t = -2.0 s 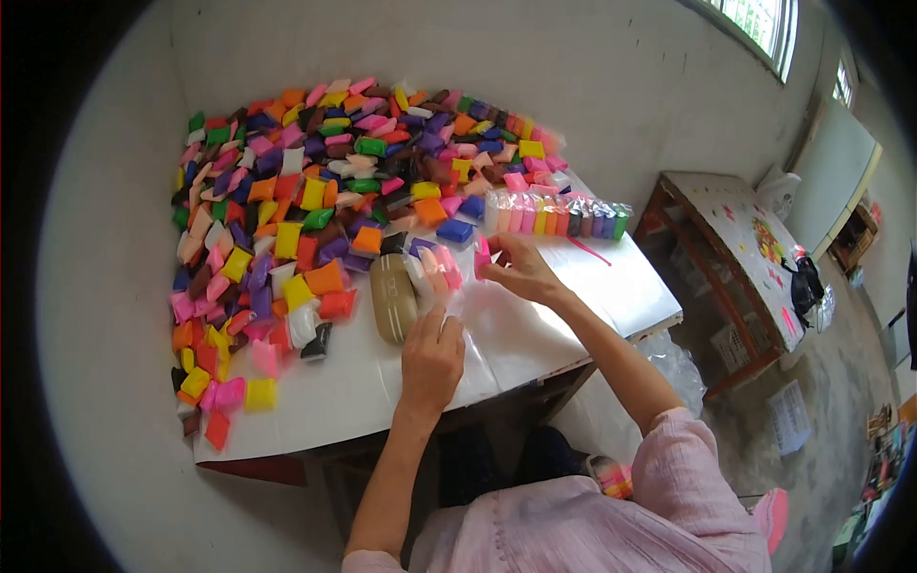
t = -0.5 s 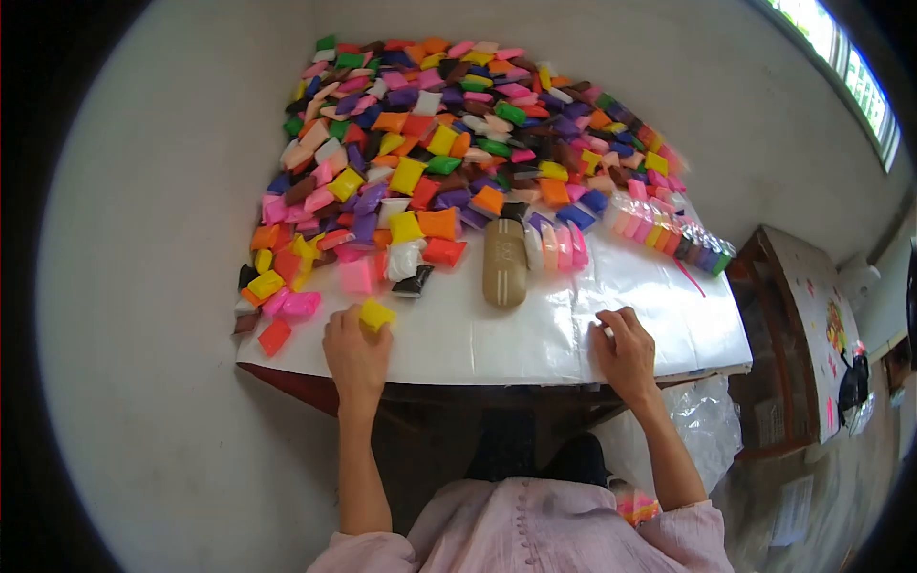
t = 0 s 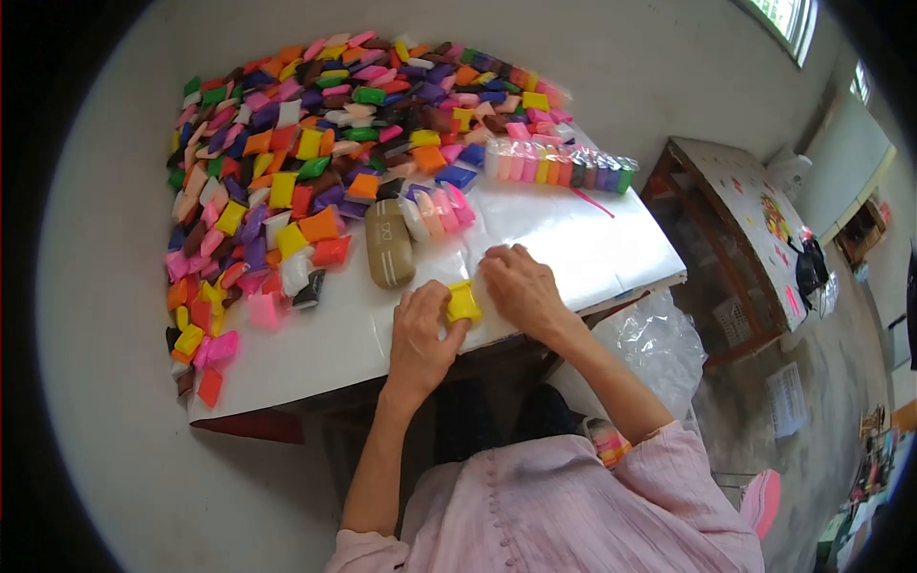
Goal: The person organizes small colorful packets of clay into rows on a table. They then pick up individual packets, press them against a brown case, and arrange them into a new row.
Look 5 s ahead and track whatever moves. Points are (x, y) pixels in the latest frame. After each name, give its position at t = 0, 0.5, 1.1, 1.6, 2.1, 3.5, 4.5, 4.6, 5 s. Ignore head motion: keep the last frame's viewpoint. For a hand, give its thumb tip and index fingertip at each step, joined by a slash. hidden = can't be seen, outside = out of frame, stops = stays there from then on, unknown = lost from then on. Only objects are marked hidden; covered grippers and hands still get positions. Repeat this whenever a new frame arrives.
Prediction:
yellow clay packet: (460, 302) (455, 297) (451, 291) (462, 295) (464, 295) (479, 291) (470, 191) stops
left hand: (460, 325)/(448, 294) (449, 325)/(440, 323) (448, 320)/(442, 316) (449, 322)/(446, 323) (447, 324)/(451, 315) (462, 326)/(460, 314) (453, 292)/(450, 297) stops
right hand: (487, 276)/(487, 270) (474, 321)/(485, 314) (478, 313)/(488, 307) (481, 319)/(489, 313) (477, 272)/(483, 279) (483, 292)/(500, 275) (470, 199)/(463, 170) (475, 203)/(465, 173) (475, 207)/(467, 188)

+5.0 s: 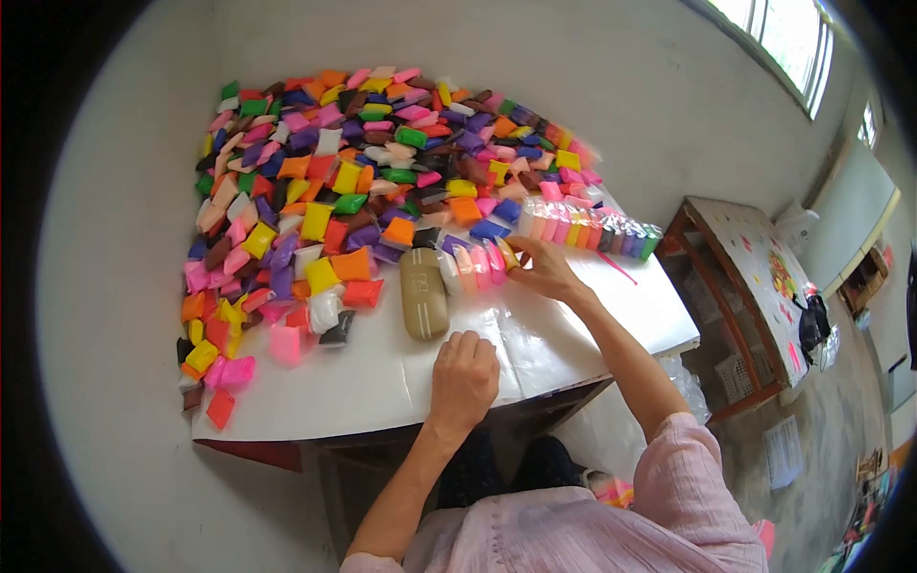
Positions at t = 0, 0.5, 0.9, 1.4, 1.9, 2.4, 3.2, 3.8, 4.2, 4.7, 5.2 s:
orange clay packet: (351, 265) (351, 265) (363, 264) (508, 362) (522, 356) (525, 353) (532, 350) (542, 344) (549, 328) (548, 248) (524, 252)
left hand: (490, 354)/(486, 357) (387, 280)/(381, 262) (367, 268)/(358, 262) (503, 339)/(502, 340) (516, 385)/(504, 375) (516, 375)/(509, 378) (519, 372)/(513, 375) (519, 370)/(516, 371) (528, 369)/(530, 362) (505, 358)/(503, 359) (509, 360)/(504, 364)
right hand: (510, 267)/(504, 246) (541, 286)/(543, 254) (545, 309)/(541, 294) (521, 329)/(515, 316) (553, 347)/(558, 338) (533, 376)/(546, 370) (539, 374)/(547, 366) (566, 362)/(568, 357) (537, 339)/(543, 319) (540, 263)/(543, 241) (525, 259)/(519, 246)

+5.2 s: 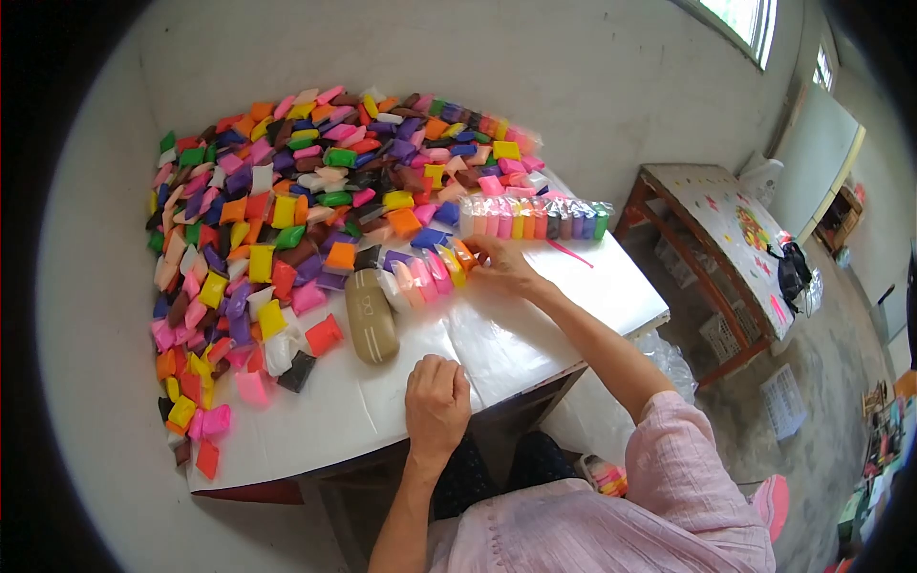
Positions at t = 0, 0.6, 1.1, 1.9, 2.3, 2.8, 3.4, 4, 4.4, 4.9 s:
red clay packet: (282, 279) (282, 279) (282, 279) (327, 314) (458, 371) (441, 385) (446, 377) (459, 383) (458, 386) (451, 392)
left hand: (461, 372)/(456, 376) (462, 374)/(456, 377) (320, 359)/(319, 347) (346, 317)/(311, 280) (465, 392)/(449, 361) (442, 407)/(428, 401) (439, 403)/(438, 403) (439, 409)/(440, 398) (436, 400)/(439, 387) (458, 396)/(453, 383)
right hand: (468, 262)/(461, 249) (485, 274)/(484, 246) (496, 337)/(495, 326) (488, 341)/(489, 323) (466, 388)/(458, 356) (466, 401)/(465, 381) (471, 391)/(481, 388) (482, 362)/(486, 357) (459, 376)/(464, 371) (467, 392)/(487, 377)

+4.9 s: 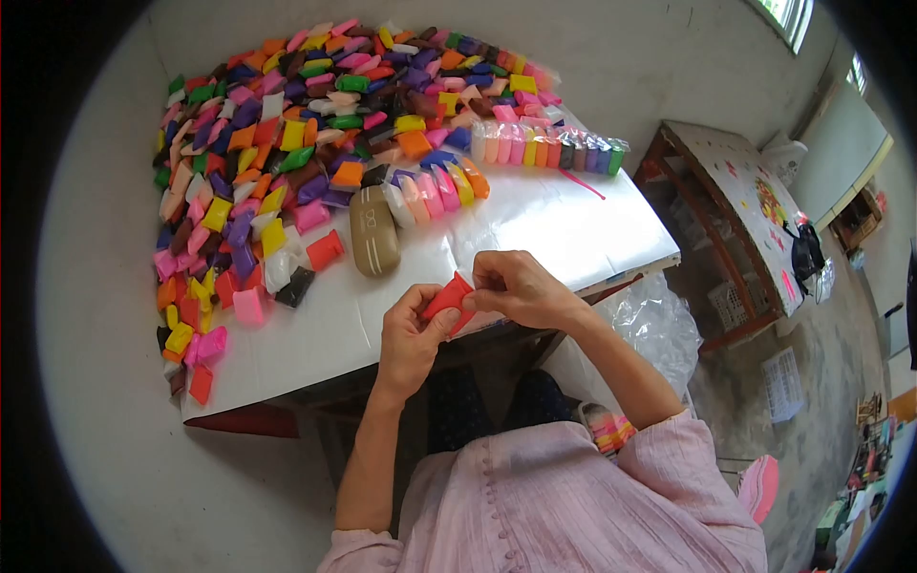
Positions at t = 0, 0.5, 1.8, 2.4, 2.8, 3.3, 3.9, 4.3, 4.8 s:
red clay packet: (450, 304) (452, 306) (454, 281) (450, 274) (463, 279) (494, 261) (526, 283) (533, 285) (535, 287)
left hand: (456, 308)/(452, 295) (457, 305)/(452, 293) (436, 306)/(430, 298) (435, 303)/(435, 298) (432, 302)/(431, 295) (463, 265)/(461, 236) (518, 286)/(520, 279) (535, 311)/(528, 289) (527, 307)/(525, 293)
right hand: (467, 305)/(488, 291) (449, 279)/(465, 281) (468, 309)/(481, 299) (475, 299)/(481, 292) (487, 295)/(498, 282) (510, 271)/(512, 278) (554, 306)/(546, 303) (549, 317)/(541, 307) (558, 312)/(546, 310)

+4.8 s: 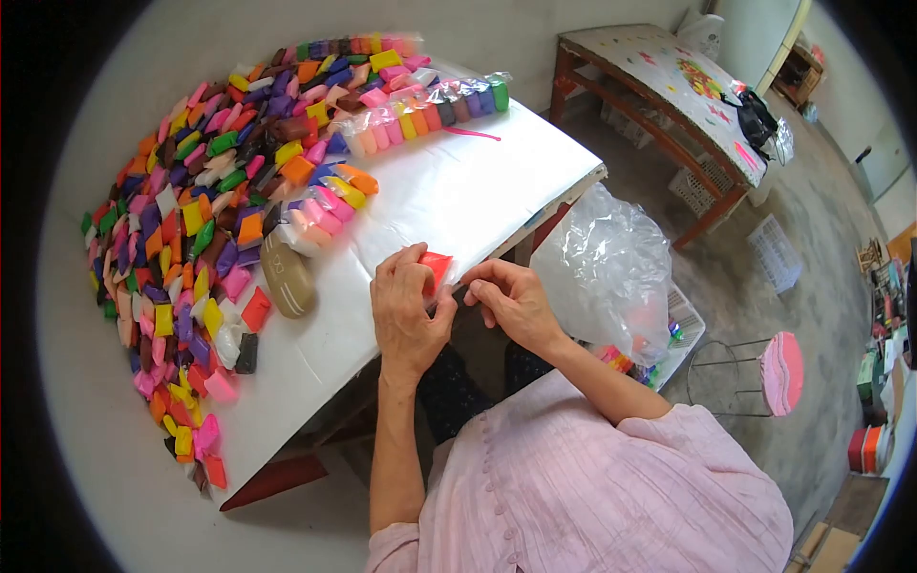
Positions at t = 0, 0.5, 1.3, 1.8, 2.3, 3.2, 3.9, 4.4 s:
right hand: (475, 283)/(464, 284) (457, 284)/(452, 293) (450, 284)/(451, 301) (450, 283)/(453, 302) (462, 278)/(462, 299) (458, 283)/(458, 296) (456, 283)/(457, 292) (452, 290)/(448, 300)

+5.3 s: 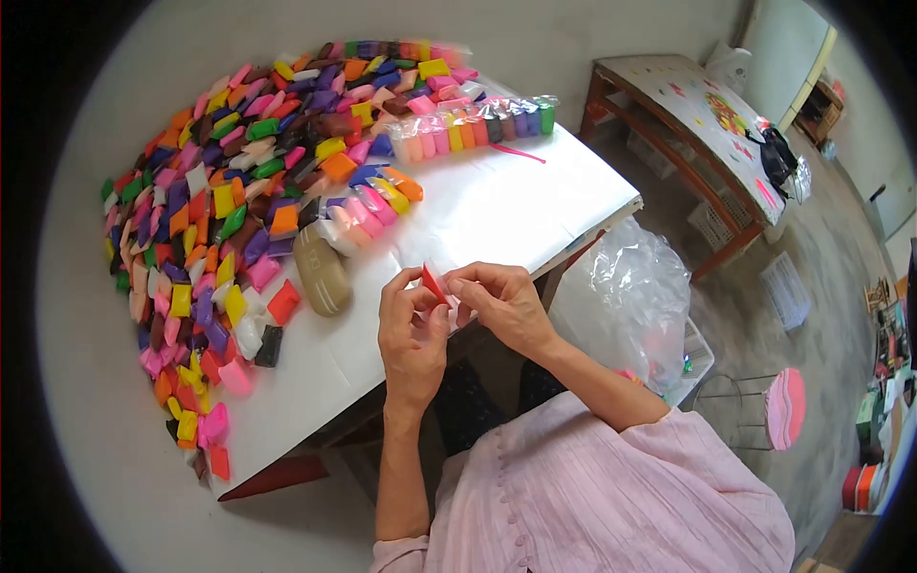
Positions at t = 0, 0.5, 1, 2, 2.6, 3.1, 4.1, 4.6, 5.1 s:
left hand: (442, 307)/(436, 296) (435, 310)/(431, 300) (432, 314)/(434, 308) (432, 318)/(433, 310) (439, 308)/(427, 318) (432, 309)/(426, 322) (432, 306)/(432, 316) stops
right hand: (451, 284)/(442, 287) (440, 288)/(434, 294) (438, 286)/(434, 298) (437, 292)/(440, 298) (446, 317)/(453, 313) (442, 322)/(450, 313) (458, 316)/(458, 308) (472, 322)/(458, 309) (468, 320)/(463, 309)

